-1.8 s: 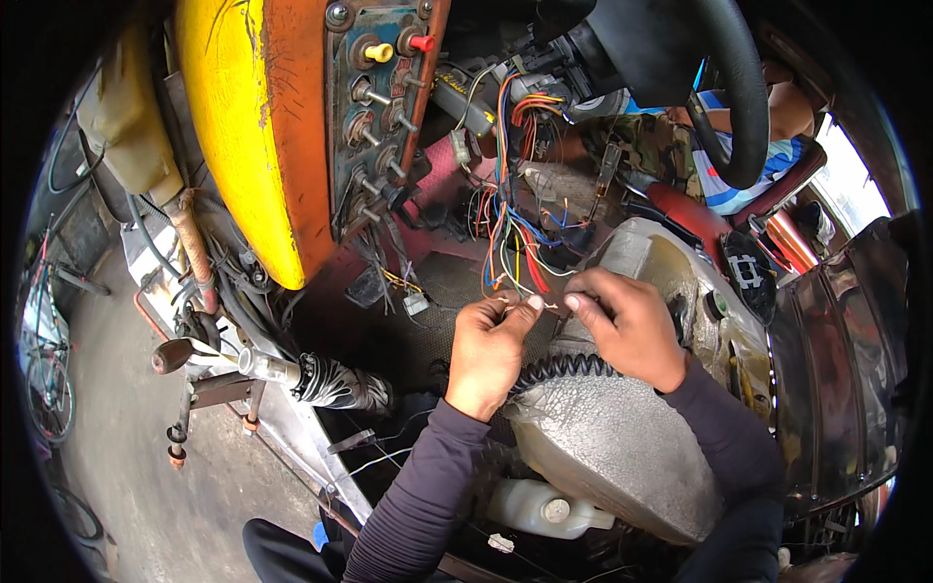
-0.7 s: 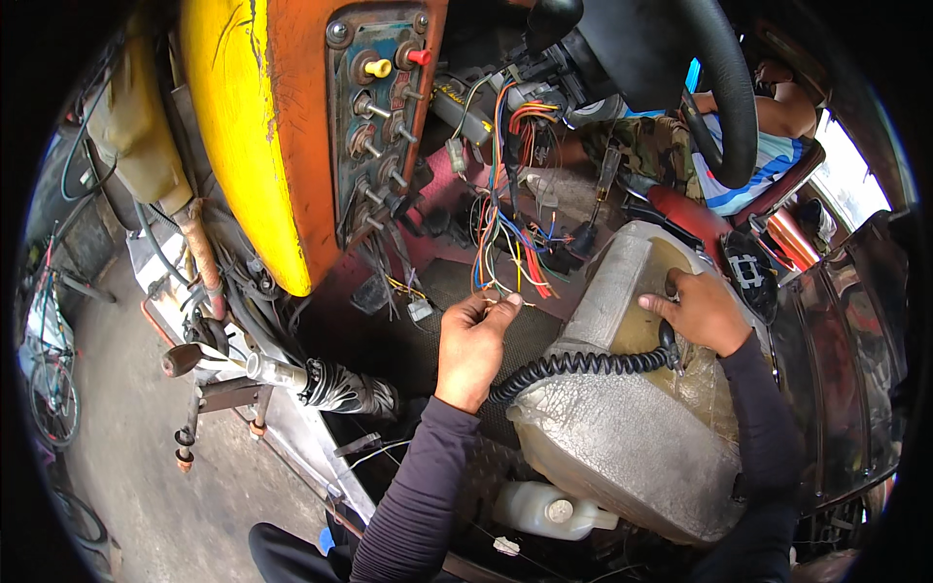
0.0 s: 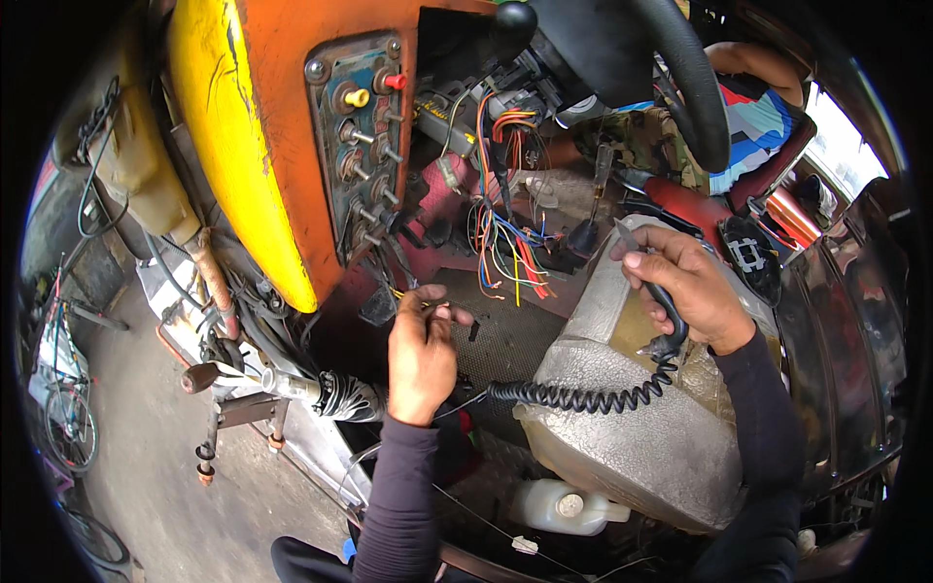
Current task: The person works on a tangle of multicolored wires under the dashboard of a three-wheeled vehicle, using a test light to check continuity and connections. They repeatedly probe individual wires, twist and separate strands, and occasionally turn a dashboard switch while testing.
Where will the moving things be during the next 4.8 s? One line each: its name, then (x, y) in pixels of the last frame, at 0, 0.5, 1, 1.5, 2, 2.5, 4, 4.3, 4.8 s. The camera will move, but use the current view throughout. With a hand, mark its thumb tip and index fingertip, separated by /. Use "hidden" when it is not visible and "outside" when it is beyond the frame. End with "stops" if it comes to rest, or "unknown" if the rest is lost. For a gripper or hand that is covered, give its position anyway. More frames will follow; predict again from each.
test light with black coiled cord: (663, 303) (680, 225) (670, 252) (616, 95) (610, 90) (633, 293) (588, 93) (592, 88) (635, 302)
switch lever with black knob: (513, 25) (513, 25) (513, 25) (502, 22) (478, 20) (491, 22) (503, 19) stops
left hand: (440, 307)/(445, 291) (503, 267)/(510, 227) (496, 272)/(507, 247) (499, 276)/(511, 260) (489, 254)/(495, 240) (476, 242)/(477, 223) (470, 237)/(469, 222) (471, 239)/(471, 226) (462, 237)/(462, 221)
right hand: (632, 258)/(619, 254) (627, 153)/(597, 132) (605, 200)/(589, 192) (493, 57)/(533, 1) (494, 43)/(524, 12) (578, 284)/(573, 273) (501, 35)/(545, 4) (502, 44)/(538, 12) (582, 291)/(573, 274)

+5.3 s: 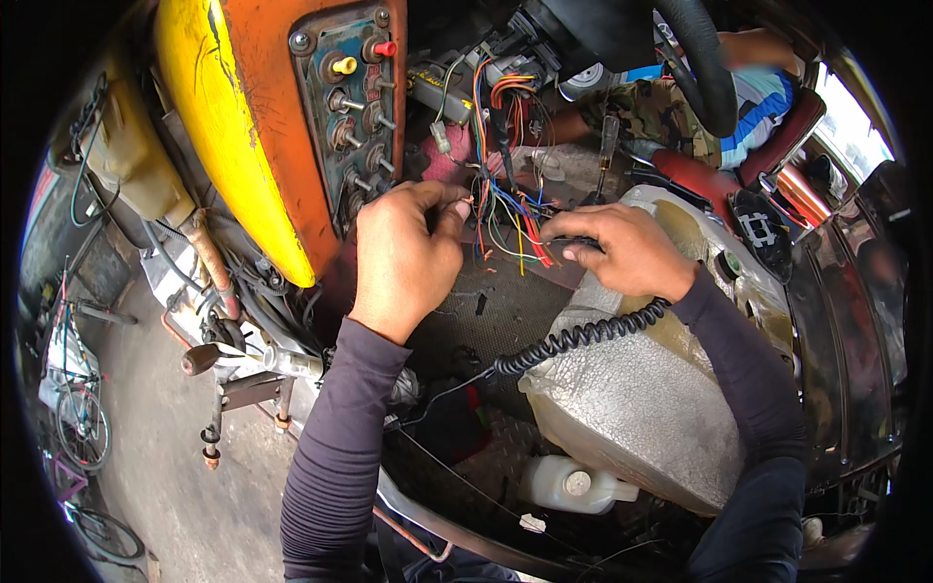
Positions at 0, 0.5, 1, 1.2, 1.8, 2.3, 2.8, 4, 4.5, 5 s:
test light with black coiled cord: (615, 257) (619, 256) (621, 259) (622, 261) (621, 261) (625, 159) (557, 49) (618, 265) (600, 78) (570, 61)
right hand: (571, 254)/(548, 232) (575, 250)/(552, 230) (579, 264)/(549, 234) (576, 265)/(547, 239) (573, 256)/(551, 240) (545, 119)/(567, 60) (488, 2)/outside (577, 264)/(550, 237) (519, 33)/outside (504, 15)/outside

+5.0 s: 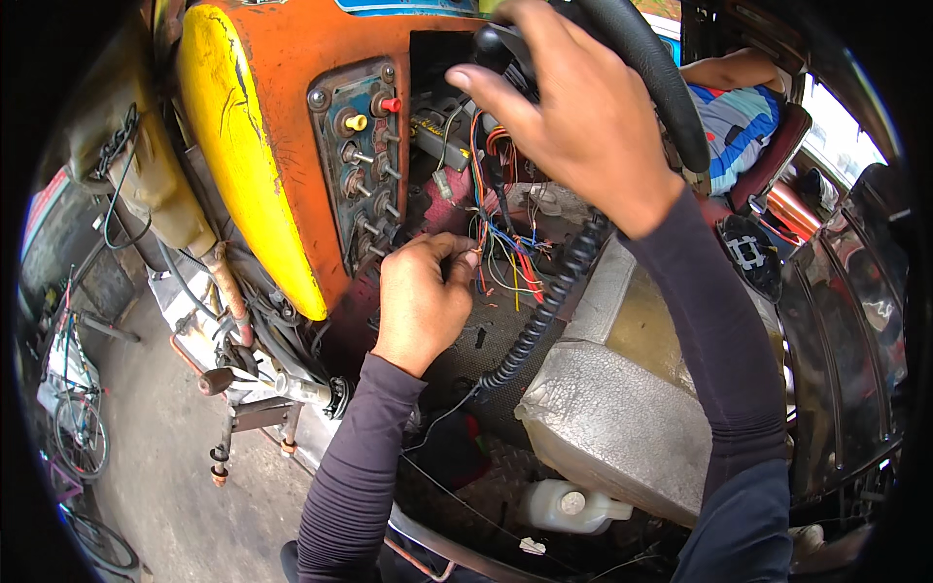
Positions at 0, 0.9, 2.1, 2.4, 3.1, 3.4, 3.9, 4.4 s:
test light with black coiled cord: (554, 117) (608, 300) (623, 307) (624, 307) hidden hidden hidden (641, 311)
bundle of multicolored wires: (504, 257) (503, 258) (507, 257) (506, 259) (533, 239) (529, 232) (498, 264) (502, 259)
left hand: (464, 256)/(465, 246) (462, 260)/(463, 248) (460, 259)/(461, 249) (467, 262)/(468, 251) (490, 278)/(494, 262) (483, 272)/(487, 257) (447, 297)/(454, 281) (423, 260)/(430, 253)
right hand: (495, 76)/(509, 35) (565, 292)/(543, 272) (557, 298)/(544, 293) (568, 302)/(554, 286) (625, 282)/(624, 265) (626, 281)/(623, 263) (613, 281)/(615, 268) (589, 285)/(592, 273)

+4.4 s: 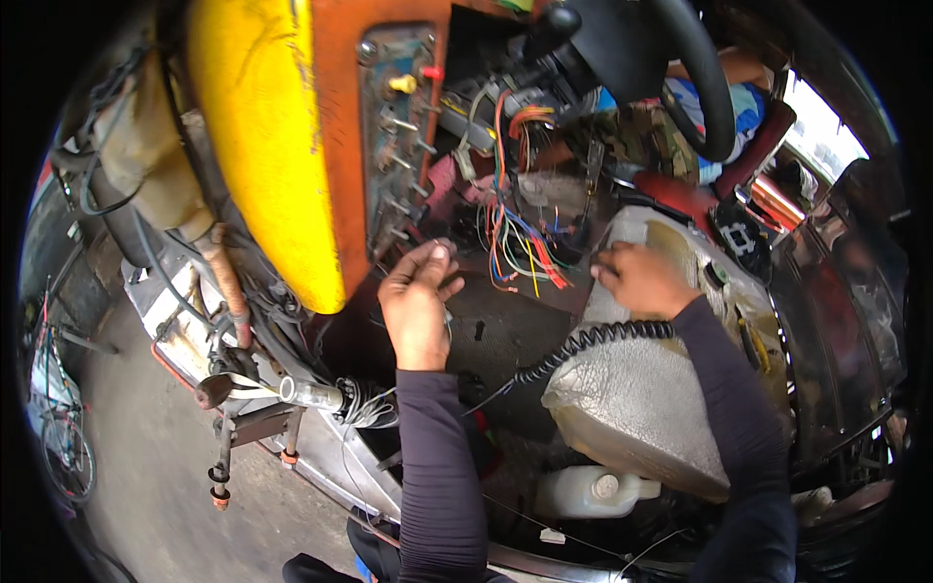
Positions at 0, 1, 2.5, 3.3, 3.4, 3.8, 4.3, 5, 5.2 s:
test light with black coiled cord: (653, 294) (699, 266) (724, 316) stops
left hand: (437, 247)/(442, 240) (468, 261)/(476, 253) (472, 266)/(477, 256) (450, 292)/(456, 285) (475, 299)/(476, 291) (533, 287)/(529, 282) (528, 263)/(526, 266) stops
right hand: (600, 270)/(599, 259) (668, 246)/(672, 226) (588, 293)/(556, 269) (578, 259)/(560, 236) (581, 262)/(563, 234) (589, 291)/(580, 276) (578, 276)/(576, 270) (573, 281)/(567, 266) (573, 279)/(566, 270)

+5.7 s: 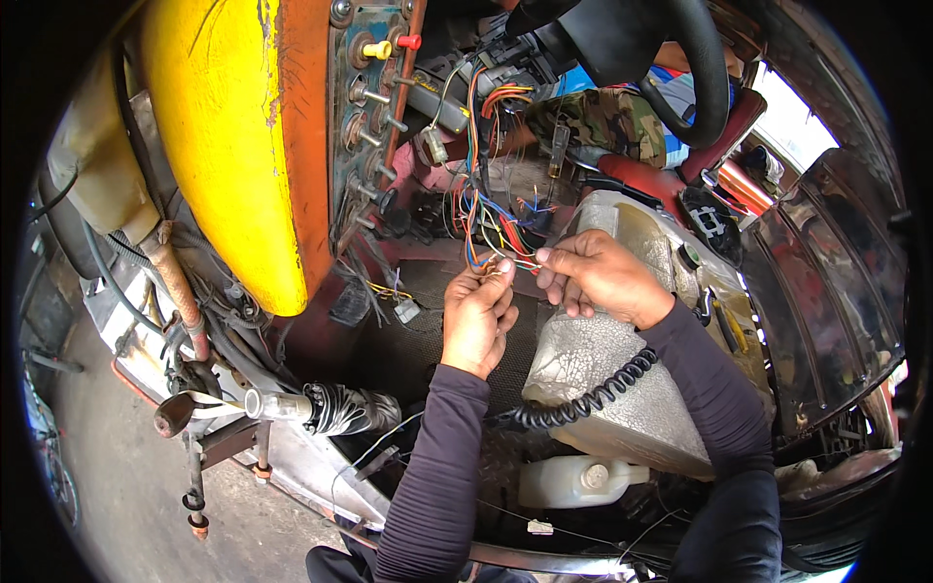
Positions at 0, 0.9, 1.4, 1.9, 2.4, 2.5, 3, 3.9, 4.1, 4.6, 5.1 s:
left hand: (507, 260)/(507, 261) (510, 256)/(512, 278) (505, 266)/(502, 286) (465, 253)/(462, 241) (507, 242)/(508, 235) (510, 241)/(512, 236) (518, 245)/(521, 238) (515, 249)/(522, 242) stops
right hand: (537, 253)/(545, 284) (530, 281)/(535, 279) (542, 248)/(541, 250) (534, 262)/(532, 255) (535, 282)/(526, 260) (539, 279)/(529, 256) (547, 267)/(534, 244) (538, 249)/(537, 256) (550, 242)/(548, 234) (549, 249)/(549, 231) (546, 242)/(541, 246)

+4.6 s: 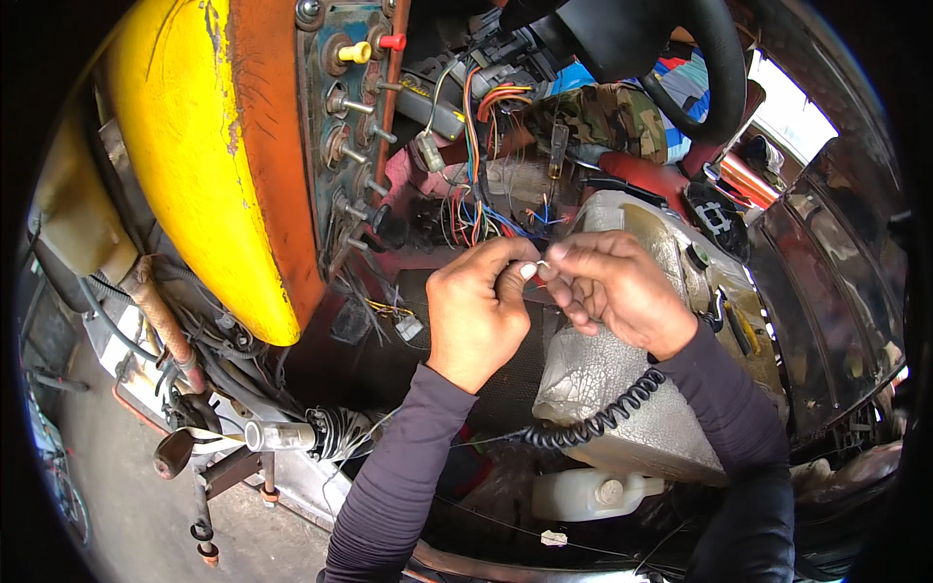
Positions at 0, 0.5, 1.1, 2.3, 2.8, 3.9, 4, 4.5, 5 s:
test light with black coiled cord: (716, 306) (716, 306) (716, 306) (728, 298) (679, 279) (618, 306) (619, 308) (652, 294) (572, 323)
bundle of multicolored wires: (490, 229) (495, 229) (494, 234) (498, 242) (498, 242) (508, 231) (511, 230) (495, 238) (479, 239)
left hand: (515, 258)/(523, 251) (515, 263)/(522, 253) (493, 261)/(495, 247) (452, 304)/(453, 290) (439, 288)/(443, 282) (535, 267)/(540, 239) (533, 263)/(535, 242) (442, 229)/(444, 223) (423, 248)/(435, 243)
right hand: (556, 261)/(555, 242) (552, 254)/(547, 257) (629, 249)/(652, 249) (720, 287)/(721, 256) (647, 253)/(633, 212) (565, 276)/(546, 267) (564, 276)/(545, 268) (589, 251)/(564, 237) (510, 302)/(493, 265)

